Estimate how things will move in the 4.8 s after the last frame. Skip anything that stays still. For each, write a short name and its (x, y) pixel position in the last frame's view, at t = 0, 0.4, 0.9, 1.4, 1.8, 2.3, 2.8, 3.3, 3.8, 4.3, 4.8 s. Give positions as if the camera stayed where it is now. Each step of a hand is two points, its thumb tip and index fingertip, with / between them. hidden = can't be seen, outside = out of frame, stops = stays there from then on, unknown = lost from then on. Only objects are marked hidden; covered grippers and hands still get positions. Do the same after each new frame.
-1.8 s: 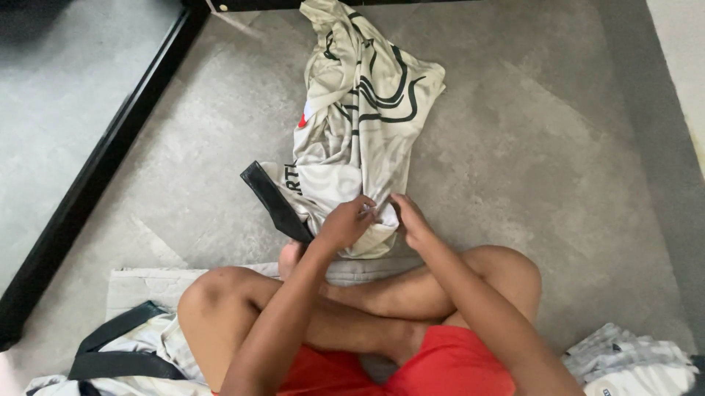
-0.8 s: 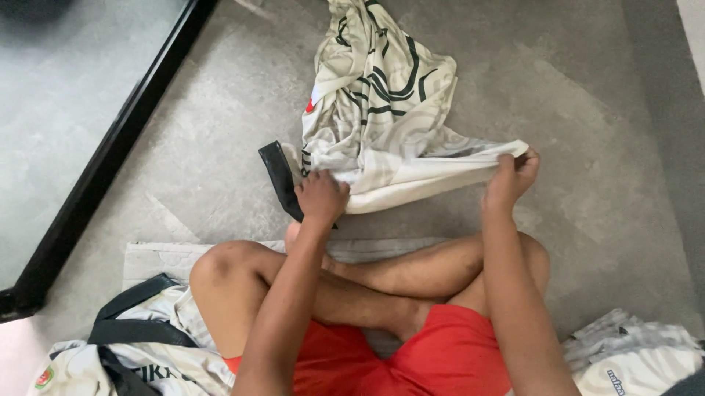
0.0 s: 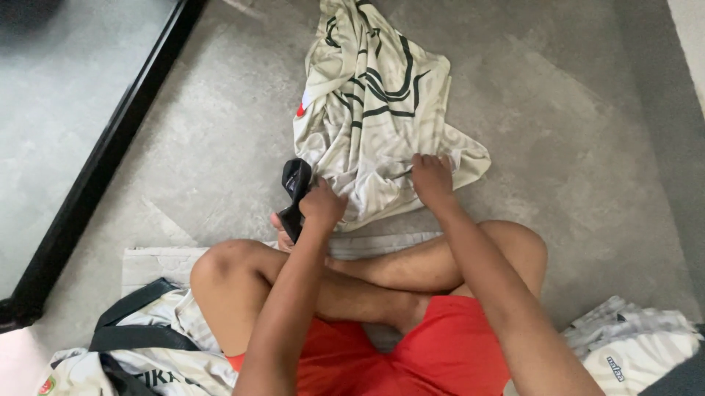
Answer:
cream printed long-sleeve shirt with black collar: (374, 121) (391, 160) (392, 152) (393, 178) (392, 175) (388, 171) (386, 122) (387, 131) (385, 138) (380, 127) (391, 132)
left hand: (347, 194)/(318, 180) (341, 194)/(321, 201) (347, 199)/(331, 178) (330, 183)/(320, 185) (328, 147)/(316, 117) (305, 123)/(307, 130) (319, 161)/(315, 148) (337, 194)/(331, 184) (356, 210)/(350, 197) (350, 209)/(346, 195) (342, 184)/(317, 196)
right hand: (415, 171)/(418, 160) (423, 218)/(437, 223) (420, 184)/(425, 169) (429, 173)/(444, 169) (446, 135)/(455, 105) (437, 89)/(449, 79) (412, 182)/(416, 154) (463, 165)/(482, 147) (481, 185)/(502, 171) (481, 159)/(487, 156) (423, 192)/(424, 181)

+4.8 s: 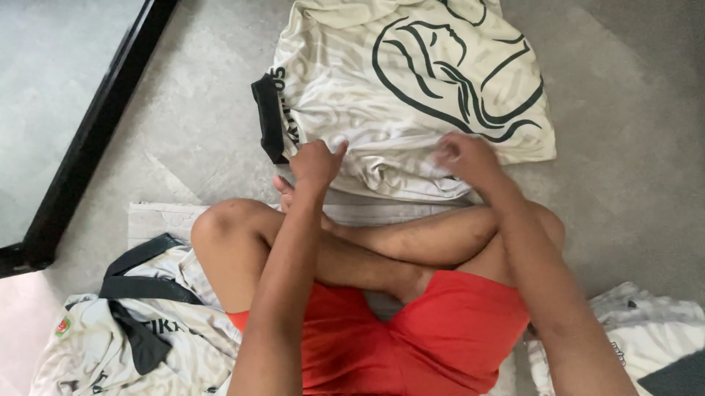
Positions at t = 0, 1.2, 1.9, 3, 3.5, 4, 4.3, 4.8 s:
cream printed long-sleeve shirt with black collar: (405, 90) (406, 87) (403, 88) (414, 44) (414, 57) (410, 54) stops
left hand: (349, 146)/(323, 157) (394, 174)/(391, 150) (340, 107)/(322, 90) (331, 144)/(334, 115) (337, 150)/(324, 135) (309, 116)/(298, 107) (319, 111)/(305, 102) (289, 119)/(292, 119)
right hand: (436, 158)/(437, 147) (435, 189)/(446, 186) (474, 112)/(493, 87) (444, 151)/(440, 132) (449, 166)/(445, 150) (458, 148)/(460, 142) (475, 138)/(476, 129) (442, 133)/(444, 127)

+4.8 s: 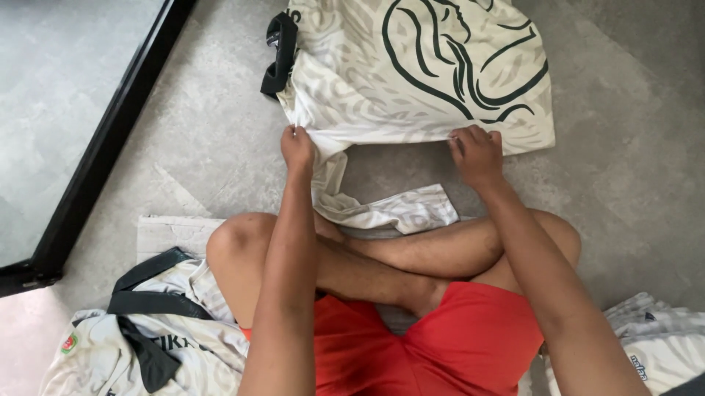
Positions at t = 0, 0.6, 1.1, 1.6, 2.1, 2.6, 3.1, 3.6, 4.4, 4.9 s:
cream printed long-sleeve shirt with black collar: (416, 61) (415, 67) (408, 72) (408, 72) (408, 75) (413, 74) (411, 77) (406, 74) (408, 86) (419, 85)
left hand: (297, 127)/(299, 128) (304, 124)/(309, 138) (262, 140)/(265, 145) (264, 145)/(253, 149) (340, 154)/(336, 150) (377, 177)/(376, 161) (372, 171)/(368, 164) (369, 169)/(365, 165) (340, 143)/(323, 127) (288, 138)/(274, 144)
right hand: (452, 141)/(453, 135) (470, 142)/(471, 139) (454, 168)/(455, 167) (472, 154)/(467, 139) (480, 158)/(486, 141) (527, 135)/(560, 138) (538, 112)/(534, 130) (540, 135)/(534, 134) (524, 121)/(559, 111) (404, 214)/(407, 195)

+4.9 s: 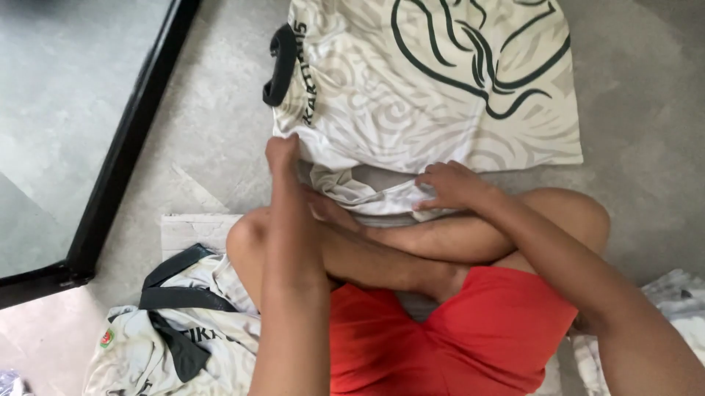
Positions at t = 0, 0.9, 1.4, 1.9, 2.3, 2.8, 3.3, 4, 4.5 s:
cream printed long-sleeve shirt with black collar: (424, 72) (424, 80) (418, 80) (417, 76) (429, 84) (428, 90) (438, 101) (414, 74) (418, 86)
left hand: (295, 135)/(282, 141) (334, 161)/(299, 135) (342, 164)/(295, 142) (337, 163)/(316, 129) (343, 163)/(312, 138) (364, 157)/(354, 128) (358, 137)/(335, 143) (359, 86)/(347, 74) (353, 79)/(341, 81)
right hand: (414, 205)/(418, 185) (476, 134)/(485, 110) (567, 128)/(581, 116) (587, 130)/(591, 132) (607, 148)/(599, 152) (457, 158)/(455, 141) (461, 163)/(482, 169) (404, 26)/(411, 37) (435, 11)/outside

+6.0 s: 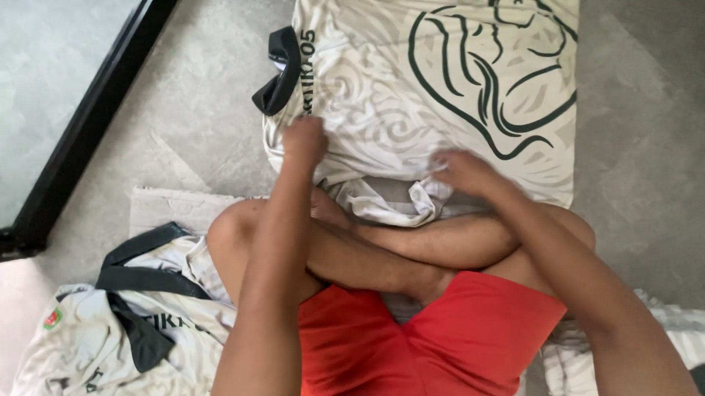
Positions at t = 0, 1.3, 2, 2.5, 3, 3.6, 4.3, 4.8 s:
cream printed long-sleeve shirt with black collar: (430, 79) (432, 94) (430, 100) (419, 90) (400, 85) (413, 88) (418, 99) (427, 94)
left hand: (322, 139)/(317, 135) (363, 194)/(347, 184) (341, 164)/(339, 151) (294, 158)/(270, 157) (293, 145)/(262, 135) (323, 190)/(316, 184) (466, 206)/(465, 197) (465, 211)/(469, 206)
right hand: (431, 175)/(429, 160) (435, 203)/(432, 193) (432, 186)/(431, 173) (349, 221)/(352, 199) (319, 206)/(304, 214) (431, 192)/(432, 176) (557, 194)/(562, 197) (571, 192)/(573, 185)

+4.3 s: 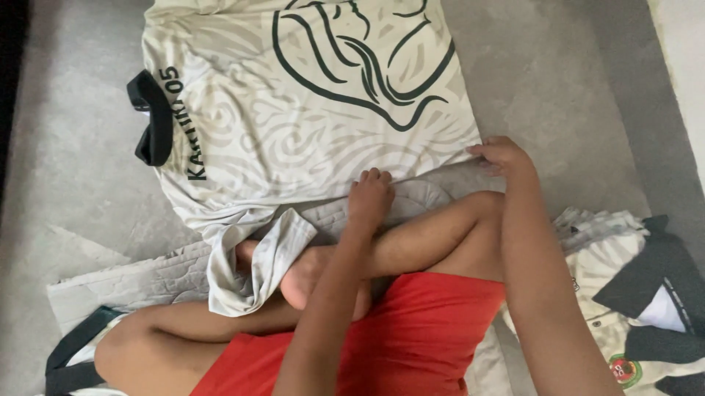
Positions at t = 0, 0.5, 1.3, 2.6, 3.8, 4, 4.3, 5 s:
cream printed long-sleeve shirt with black collar: (308, 99) (317, 91) (282, 102) (273, 113) (268, 117) (253, 121) (258, 114) (296, 102)
left hand: (391, 188)/(388, 179) (392, 193)/(395, 187) (212, 216)/(203, 197) (186, 206)/(195, 204) (188, 226)/(180, 229) (189, 221)/(185, 238) (187, 220)/(183, 238) (195, 211)/(189, 224)
right hand: (471, 147)/(481, 146) (487, 138)/(490, 130) (259, 279)/(256, 266) (243, 193)/(264, 156) (249, 103)/(260, 96) (228, 85)/(234, 78) (258, 62)/(259, 55) (384, 184)/(412, 123)

